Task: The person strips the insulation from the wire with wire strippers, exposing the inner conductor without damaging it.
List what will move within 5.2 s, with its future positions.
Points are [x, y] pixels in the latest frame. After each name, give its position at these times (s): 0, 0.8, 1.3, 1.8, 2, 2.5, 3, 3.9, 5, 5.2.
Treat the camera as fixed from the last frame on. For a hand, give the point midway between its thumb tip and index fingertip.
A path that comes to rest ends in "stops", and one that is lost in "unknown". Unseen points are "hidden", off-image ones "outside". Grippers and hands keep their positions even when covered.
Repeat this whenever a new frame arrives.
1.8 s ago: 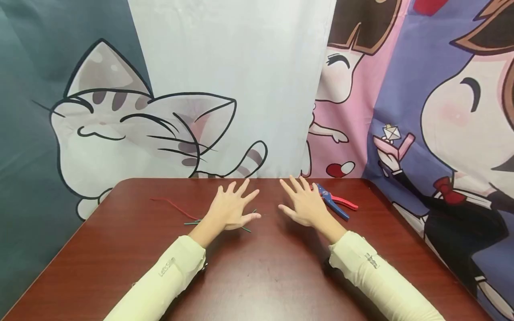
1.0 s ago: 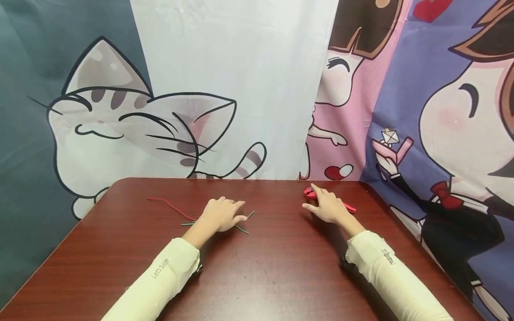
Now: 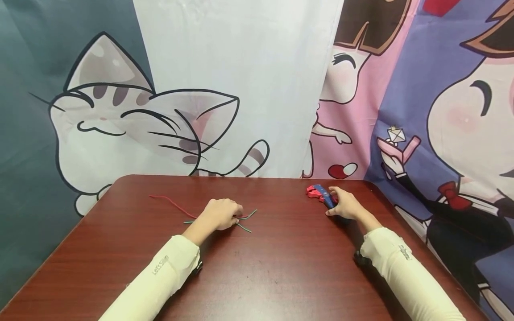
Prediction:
red and blue wire stripper: [326, 197] [312, 207] [306, 209] [305, 211] [302, 212] [294, 207] [293, 208] [311, 193] [299, 208] [298, 208]
red wire: [193, 217] [193, 217] [193, 217] [193, 216] [193, 216] [194, 217] [196, 217] [197, 216] [216, 206] [218, 206]
left hand: [238, 221] [233, 223] [235, 223] [235, 222] [236, 220] [236, 222] [237, 222] [237, 221] [255, 202] [257, 199]
right hand: [328, 201] [316, 211] [312, 218] [312, 218] [308, 219] [298, 220] [293, 223] [299, 202] [292, 229] [290, 229]

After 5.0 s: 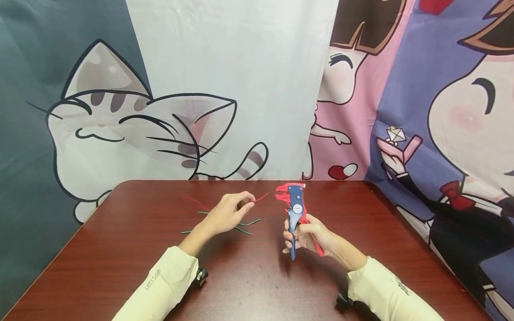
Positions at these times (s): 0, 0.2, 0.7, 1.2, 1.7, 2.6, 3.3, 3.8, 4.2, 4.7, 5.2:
red wire: [214, 210] [216, 210] [221, 204] stops
right hand: [291, 233] [289, 232] [288, 233] [287, 235] [285, 235] [284, 239] stops

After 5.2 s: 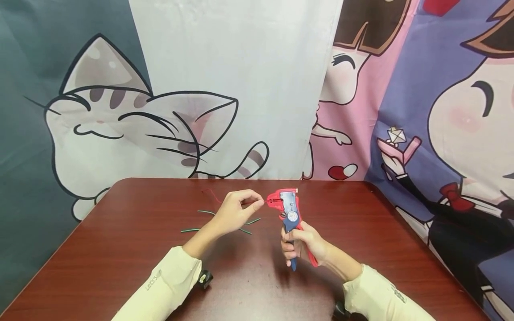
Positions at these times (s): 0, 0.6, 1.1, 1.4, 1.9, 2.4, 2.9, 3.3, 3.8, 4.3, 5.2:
right hand: [286, 241] [284, 240] [277, 231] [277, 234] [274, 236] [277, 238] [280, 239] [281, 239] [280, 241] stops

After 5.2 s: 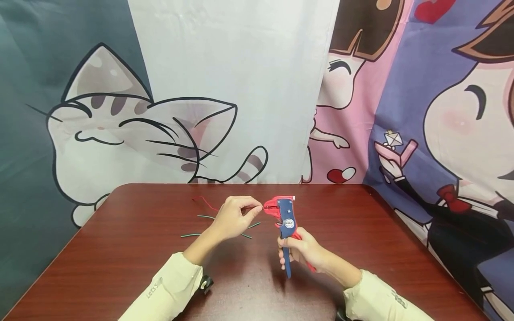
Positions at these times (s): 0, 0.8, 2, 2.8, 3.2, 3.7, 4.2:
red and blue wire stripper: [288, 226] [287, 221] [288, 222] [288, 224] [299, 213] [293, 220] [291, 222]
red wire: [219, 210] [218, 209] [217, 209] [214, 209] [208, 208] stops
left hand: [262, 210] [260, 207] [257, 208] [256, 210] [246, 204] stops
right hand: [279, 247] [277, 241] [279, 243] [280, 246] [288, 232] [284, 241] [282, 242]

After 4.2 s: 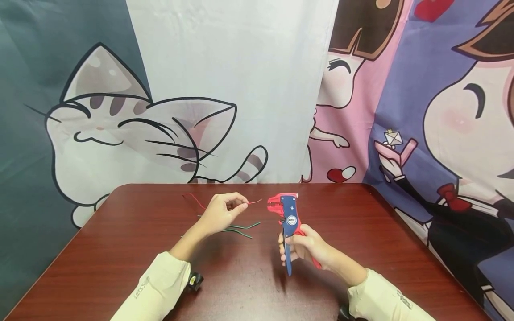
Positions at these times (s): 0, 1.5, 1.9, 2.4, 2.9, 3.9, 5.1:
red and blue wire stripper: [292, 222] [291, 230] [289, 232] [289, 232] [289, 233] [284, 231] [283, 234]
left hand: [247, 206] [245, 208] [242, 208] [243, 210] [241, 214] [235, 221] [230, 229]
right hand: [282, 242] [283, 253] [282, 254] [281, 254] [281, 255] [277, 254] [275, 256]

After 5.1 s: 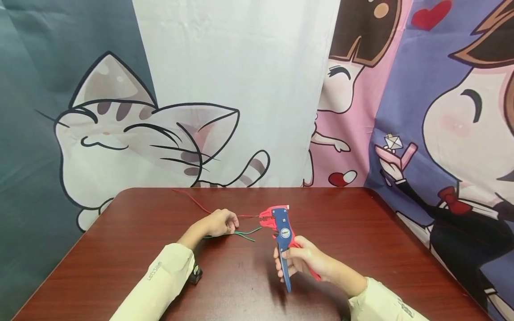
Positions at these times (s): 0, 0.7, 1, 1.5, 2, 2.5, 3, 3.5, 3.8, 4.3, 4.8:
red and blue wire stripper: [285, 235] [288, 235] [290, 234] [292, 231] [292, 230] [285, 225] [295, 223] [296, 220] [292, 220] [290, 219] [288, 222]
green wire: [234, 232] [234, 226] [238, 222] [234, 221] [227, 211] [235, 205] [236, 205] [238, 208] stops
left hand: [233, 231] [233, 226] [239, 224] [236, 225] [229, 214] [238, 209] [239, 206] [242, 212] [245, 213] [243, 215] [244, 217]
right hand: [278, 257] [281, 257] [282, 258] [286, 253] [282, 252] [275, 246] [283, 245] [284, 241] [282, 241] [281, 240] [278, 245]

